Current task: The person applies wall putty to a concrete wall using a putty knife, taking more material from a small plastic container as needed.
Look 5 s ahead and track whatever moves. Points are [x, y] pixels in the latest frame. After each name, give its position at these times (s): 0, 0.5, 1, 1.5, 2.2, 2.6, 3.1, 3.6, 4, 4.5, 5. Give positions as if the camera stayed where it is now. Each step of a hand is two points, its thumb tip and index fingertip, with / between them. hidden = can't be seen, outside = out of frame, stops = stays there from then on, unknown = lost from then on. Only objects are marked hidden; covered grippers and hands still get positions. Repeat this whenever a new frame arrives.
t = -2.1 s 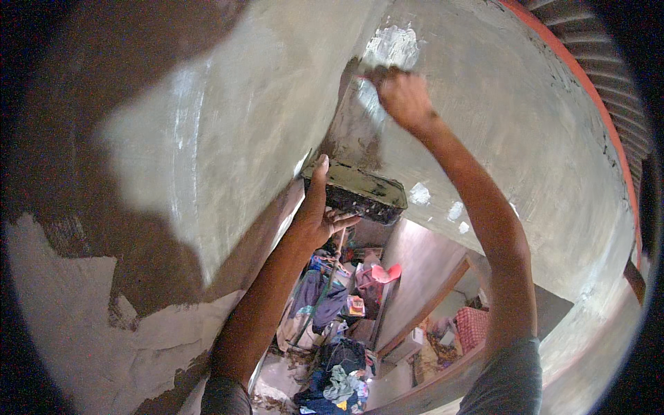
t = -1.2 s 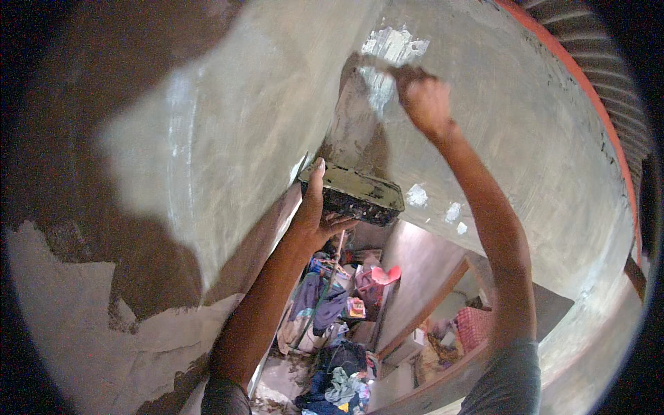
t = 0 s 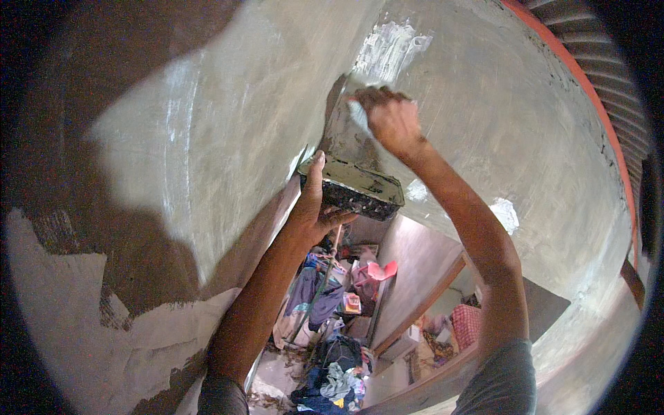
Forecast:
putty knife with orange grip: [360, 89] [373, 81] [400, 31] [387, 32] [356, 102] [362, 109] [396, 44] [372, 61] [380, 49] [395, 40] [383, 43]
left hand: [322, 174]/[341, 165] [320, 157]/[343, 172] [318, 157]/[337, 171] [319, 155]/[339, 171] [322, 166]/[335, 163] [317, 159]/[340, 166] [347, 188]/[334, 162] [321, 157]/[339, 169] stops
right hand: [375, 102]/[361, 93] [390, 98]/[382, 88] [422, 47]/[415, 39] [398, 46]/[394, 39] [373, 124]/[361, 114] [379, 125]/[372, 113] [412, 62]/[405, 48] [390, 68]/[378, 59] [391, 62]/[385, 54] [410, 56]/[407, 50] [397, 59]/[394, 52]

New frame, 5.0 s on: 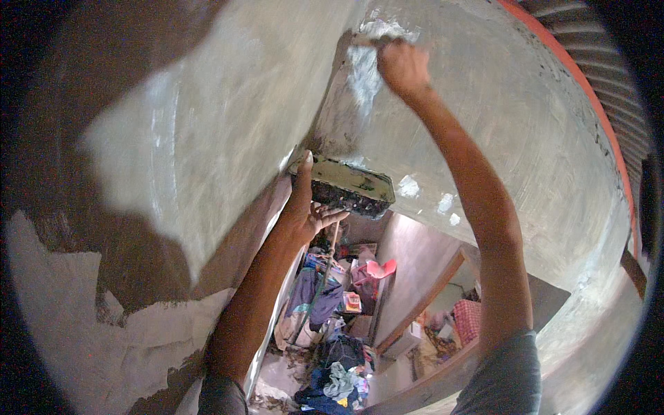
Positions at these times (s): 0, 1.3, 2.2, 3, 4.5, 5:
rectangular plastic putty container: [344, 187] [343, 187] [345, 188] [341, 191] [332, 387] [319, 405]
putty knife with orange grip: [369, 41] [366, 66] [358, 76] [352, 145] [369, 386] [364, 401]
left hand: [306, 157]/[328, 168] [304, 154]/[329, 166] [306, 154]/[331, 168] [307, 155]/[329, 166] [298, 395]/[312, 383] outside/[301, 402]
right hand: [384, 57]/[381, 50] [386, 89]/[375, 78] [379, 93]/[375, 86] [374, 151]/[368, 141] [382, 388]/[381, 385] [377, 403]/[375, 402]

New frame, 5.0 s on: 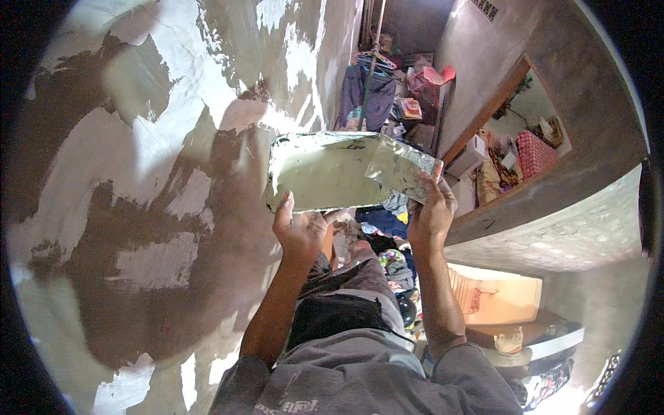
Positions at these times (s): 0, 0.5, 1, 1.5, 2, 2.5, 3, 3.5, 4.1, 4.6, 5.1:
rectangular plastic putty container: [332, 172] [314, 198] [308, 189] [290, 190] [286, 188] [287, 187] [285, 190] [286, 192] [290, 200] [308, 206] [312, 208]
putty knife with orange grip: [405, 168] [416, 169] [385, 173] [345, 187] [364, 180] [355, 184] [380, 170] [374, 180] [359, 178] [358, 170] [346, 190]
left hand: [286, 194]/[307, 172] [272, 226]/[291, 199] [268, 214]/[289, 192] [253, 214]/[273, 192] [252, 217]/[269, 196] [256, 217]/[271, 193] [254, 221]/[269, 195] [268, 223]/[278, 206] [276, 234]/[285, 220] [291, 238]/[302, 221] [278, 230]/[295, 212]
right hand: [425, 175]/[423, 173] [430, 183]/[426, 178] [387, 203]/[385, 200] [362, 214]/[356, 195] [376, 198]/[376, 187] [380, 200]/[373, 194] [388, 191]/[383, 186] [382, 203]/[382, 207] [367, 201]/[369, 209] [370, 191]/[376, 199] [363, 202]/[364, 198]

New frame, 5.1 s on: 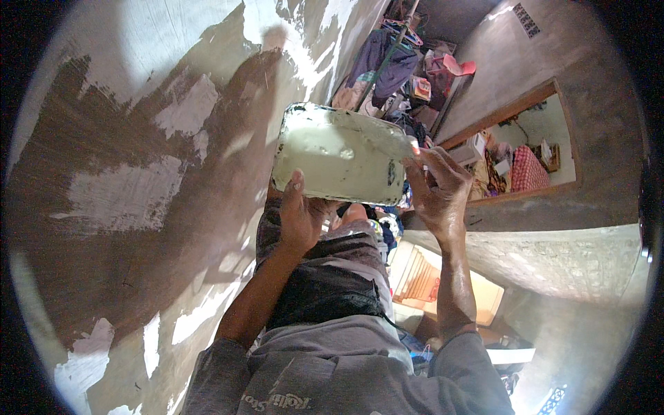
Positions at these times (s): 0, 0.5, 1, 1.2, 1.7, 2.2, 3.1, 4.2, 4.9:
rectangular plastic putty container: [339, 156] [337, 165] [341, 172] [340, 172] [341, 182] [329, 181] [329, 177] [240, 212] [245, 203]
putty knife with orange grip: [394, 143] [376, 140] [382, 141] [381, 150] [387, 157] [388, 160] [398, 164] [167, 69] [200, 29]
left hand: [293, 173]/[316, 155] [280, 163]/[310, 153] [281, 159]/[316, 152] [281, 160]/[318, 151] [282, 170]/[317, 159] [275, 173]/[307, 160] [267, 171]/[305, 151] [198, 222]/[221, 194] [198, 220]/[220, 192]
right hand: [411, 162]/[414, 159] [402, 153]/[407, 151] [408, 159]/[413, 158] [408, 169]/[414, 167] [408, 178]/[412, 180] [412, 171]/[411, 175] [421, 184]/[415, 168] [187, 109]/[187, 70] [205, 68]/[208, 49]

